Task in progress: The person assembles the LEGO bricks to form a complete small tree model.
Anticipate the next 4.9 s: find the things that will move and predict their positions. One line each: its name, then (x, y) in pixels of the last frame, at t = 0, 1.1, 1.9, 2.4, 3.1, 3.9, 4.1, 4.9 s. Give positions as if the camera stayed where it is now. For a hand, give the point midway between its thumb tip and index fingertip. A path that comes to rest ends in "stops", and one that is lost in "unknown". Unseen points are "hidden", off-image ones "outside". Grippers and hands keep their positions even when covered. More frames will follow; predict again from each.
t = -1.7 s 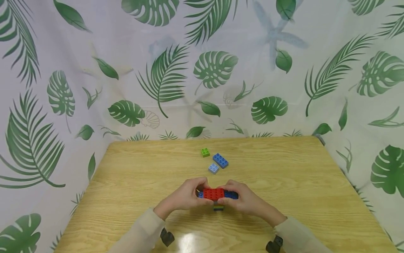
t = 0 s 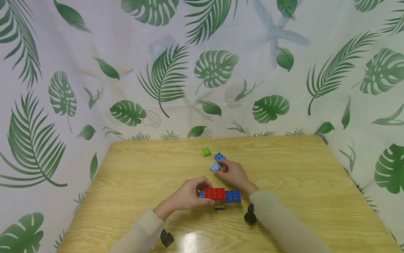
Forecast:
small light blue square brick: (215, 167) (223, 164) (230, 183) (231, 191) stops
right hand: (221, 164) (229, 163) (235, 180) (235, 187) stops

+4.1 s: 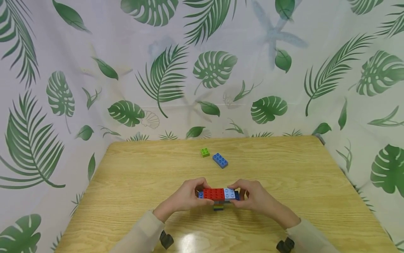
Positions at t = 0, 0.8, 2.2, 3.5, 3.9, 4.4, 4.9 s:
long blue 2x4 brick: (220, 160) (220, 160) (220, 160) (222, 159) (223, 159) (225, 164) (221, 176)
right hand: (233, 189) (233, 190) (228, 159) (229, 158) (232, 159) (234, 164) (231, 174)

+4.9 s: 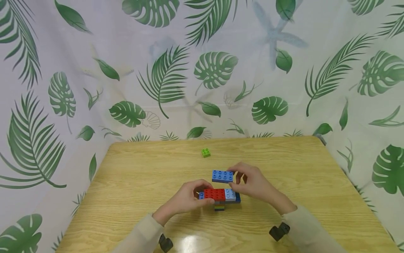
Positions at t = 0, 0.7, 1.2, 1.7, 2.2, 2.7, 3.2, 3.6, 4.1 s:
long blue 2x4 brick: (222, 176) (220, 186) (219, 191) stops
right hand: (232, 174) (229, 183) (229, 187) stops

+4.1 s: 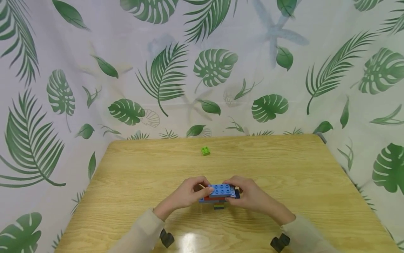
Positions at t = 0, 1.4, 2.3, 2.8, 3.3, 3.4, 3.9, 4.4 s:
small lime green square brick: (206, 150) (206, 150) (206, 149) (209, 154) (214, 166) (215, 169) (217, 177) (218, 180)
left hand: (218, 184) (210, 149) (211, 148) (214, 154) (218, 165) (218, 167) (220, 174) (222, 177)

